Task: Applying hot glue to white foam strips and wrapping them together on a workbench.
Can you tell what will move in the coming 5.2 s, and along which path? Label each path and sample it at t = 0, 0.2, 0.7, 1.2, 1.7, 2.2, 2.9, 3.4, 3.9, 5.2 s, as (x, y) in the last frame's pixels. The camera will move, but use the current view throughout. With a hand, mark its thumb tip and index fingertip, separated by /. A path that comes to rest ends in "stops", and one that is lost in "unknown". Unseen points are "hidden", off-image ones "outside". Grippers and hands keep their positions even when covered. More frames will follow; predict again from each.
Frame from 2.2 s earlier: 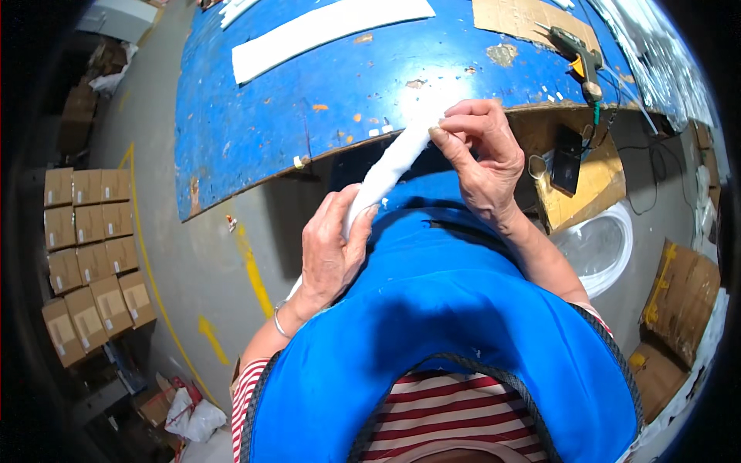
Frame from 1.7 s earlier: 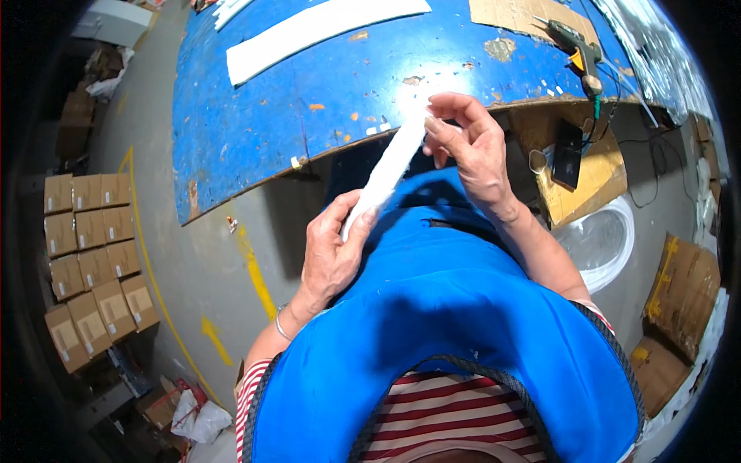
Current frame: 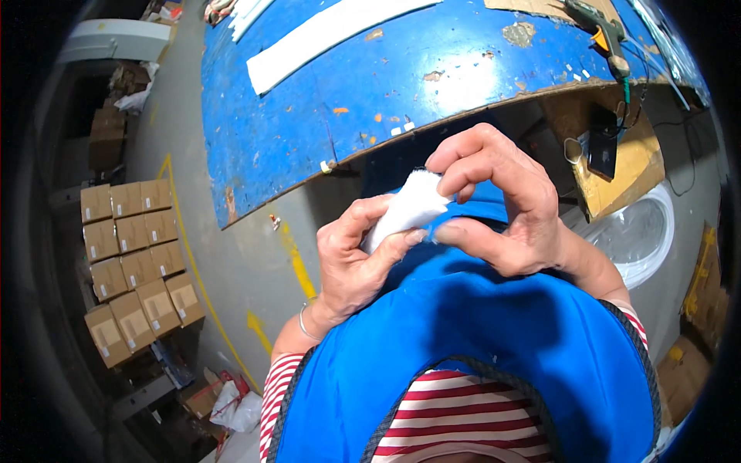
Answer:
folded white foam strip: (391, 220) (392, 213) (401, 200) (402, 201) (397, 200) (399, 200) (400, 201) (400, 212) (398, 205) (400, 196)
left hand: (415, 236)/(402, 200) (414, 219)/(402, 188) (419, 212)/(408, 186) (423, 210)/(410, 186) (410, 207)/(405, 180) (400, 203)/(402, 183) (400, 207)/(399, 190) (420, 223)/(406, 192) (407, 207)/(405, 194) (405, 209)/(390, 189)
right hand: (451, 228)/(449, 199) (443, 194)/(447, 180) (424, 198)/(416, 154) (425, 186)/(414, 155) (444, 176)/(438, 161) (439, 183)/(441, 173) (434, 206)/(438, 176) (438, 196)/(445, 183) (434, 192)/(438, 176) (458, 118)/(459, 113)

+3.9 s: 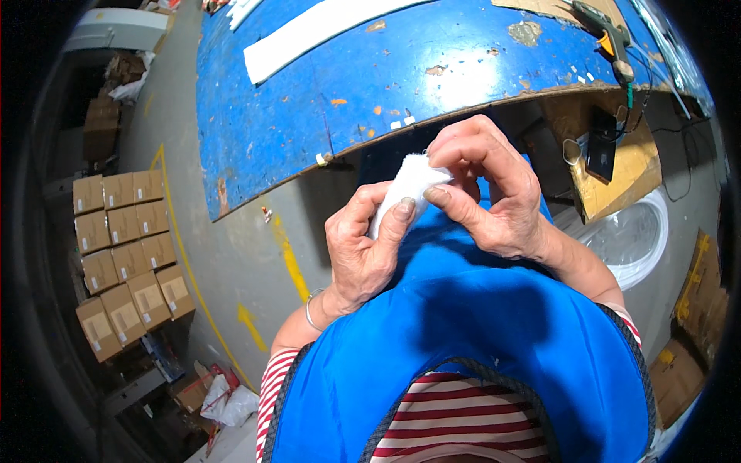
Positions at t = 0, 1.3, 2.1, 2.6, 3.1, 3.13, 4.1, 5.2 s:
folded white foam strip: (398, 201) (398, 191) (384, 198) (393, 203) (399, 195) (400, 194) (352, 96) (361, 86)
left hand: (407, 204)/(404, 189) (403, 205)/(388, 184) (371, 208)/(372, 188) (385, 221)/(390, 206) (410, 194)/(411, 171) (410, 193)/(414, 176) (381, 92)/(377, 96) (353, 88)/(364, 73)
right hand: (436, 188)/(441, 172) (462, 114)/(462, 109) (467, 115)/(465, 111) (464, 124)/(462, 121) (461, 140)/(457, 128) (461, 141)/(458, 127) (442, 52)/(442, 46) (469, 35)/(477, 44)

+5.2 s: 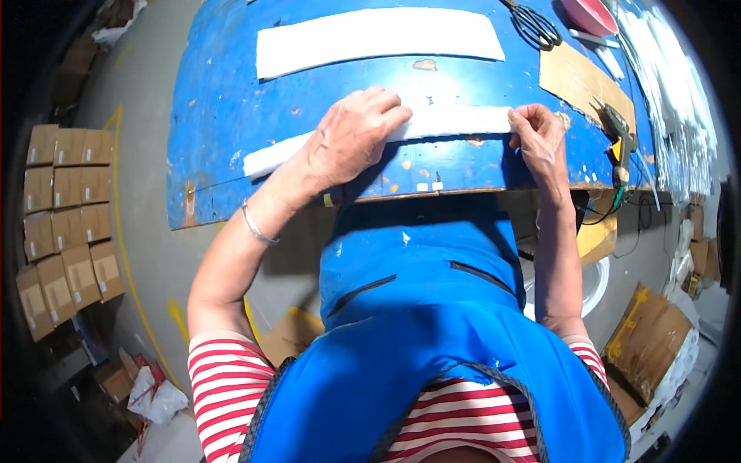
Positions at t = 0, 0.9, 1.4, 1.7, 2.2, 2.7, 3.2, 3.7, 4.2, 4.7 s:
left hand: (382, 126)/(401, 115) (330, 118)/(349, 103) (337, 138)/(339, 128) (338, 146)/(344, 131) (397, 166)/(413, 124) (389, 126)/(395, 102) (381, 122)/(398, 104) (382, 132)/(385, 123) (387, 123)/(396, 117) (388, 121)/(398, 112)

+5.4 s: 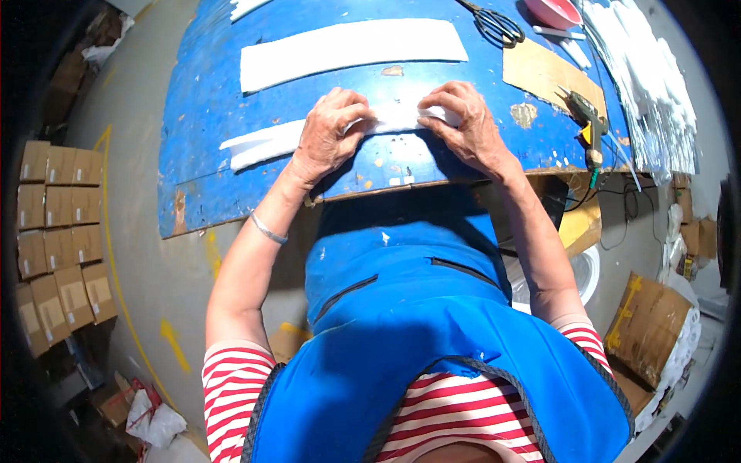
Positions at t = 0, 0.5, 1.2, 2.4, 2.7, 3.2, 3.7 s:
dark green hot glue gun: (589, 117) (589, 117) (589, 117) (587, 115) (592, 108) (502, 119) (445, 150)
right hand: (422, 120)/(426, 107) (423, 100)/(426, 101) (423, 97)/(433, 101) (589, 141)/(595, 149) (589, 133)/(594, 140) (491, 164)/(488, 127) (441, 164)/(462, 156)

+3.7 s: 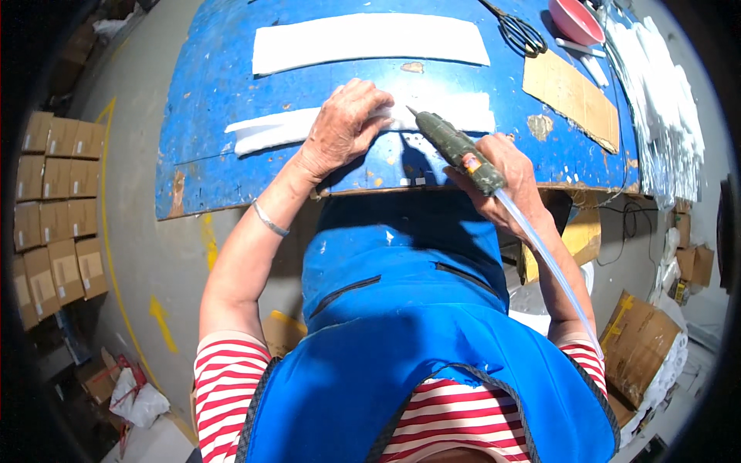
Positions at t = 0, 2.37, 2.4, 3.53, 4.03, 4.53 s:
dark green hot glue gun: (460, 154) (474, 145) (474, 145) (498, 143) (507, 142) (503, 147)
right hand: (455, 167)/(477, 163) (466, 157)/(489, 159) (467, 157)/(489, 158) (487, 158)/(508, 158) (494, 157)/(517, 161) (491, 161)/(511, 160)

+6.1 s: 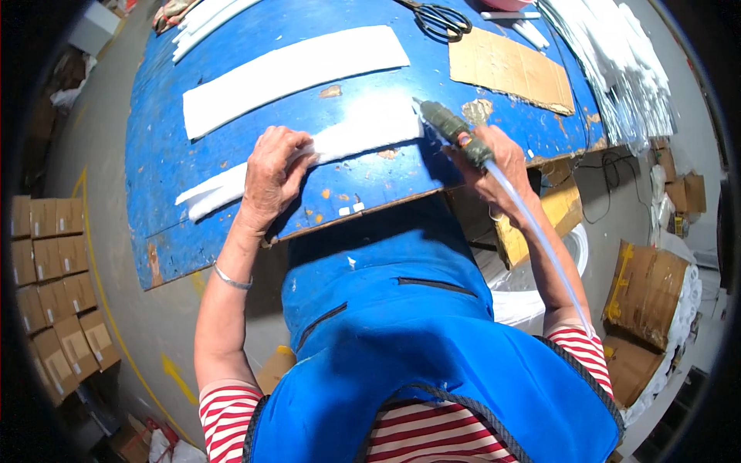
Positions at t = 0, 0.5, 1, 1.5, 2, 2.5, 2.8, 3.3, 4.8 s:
dark green hot glue gun: (456, 134) (528, 89) stops
left hand: (311, 158)/(307, 143) (307, 157)/(308, 124) (308, 159)/(305, 123) (308, 159)/(306, 125) (304, 160)/(310, 141) stops
right hand: (454, 149)/(473, 143) (542, 93)/(545, 110) (416, 106)/(416, 108) (419, 113)/(417, 113) (432, 122)/(420, 117) (436, 125)/(422, 119) (437, 127)/(422, 119) (431, 137)/(423, 102) (322, 203)/(334, 134)

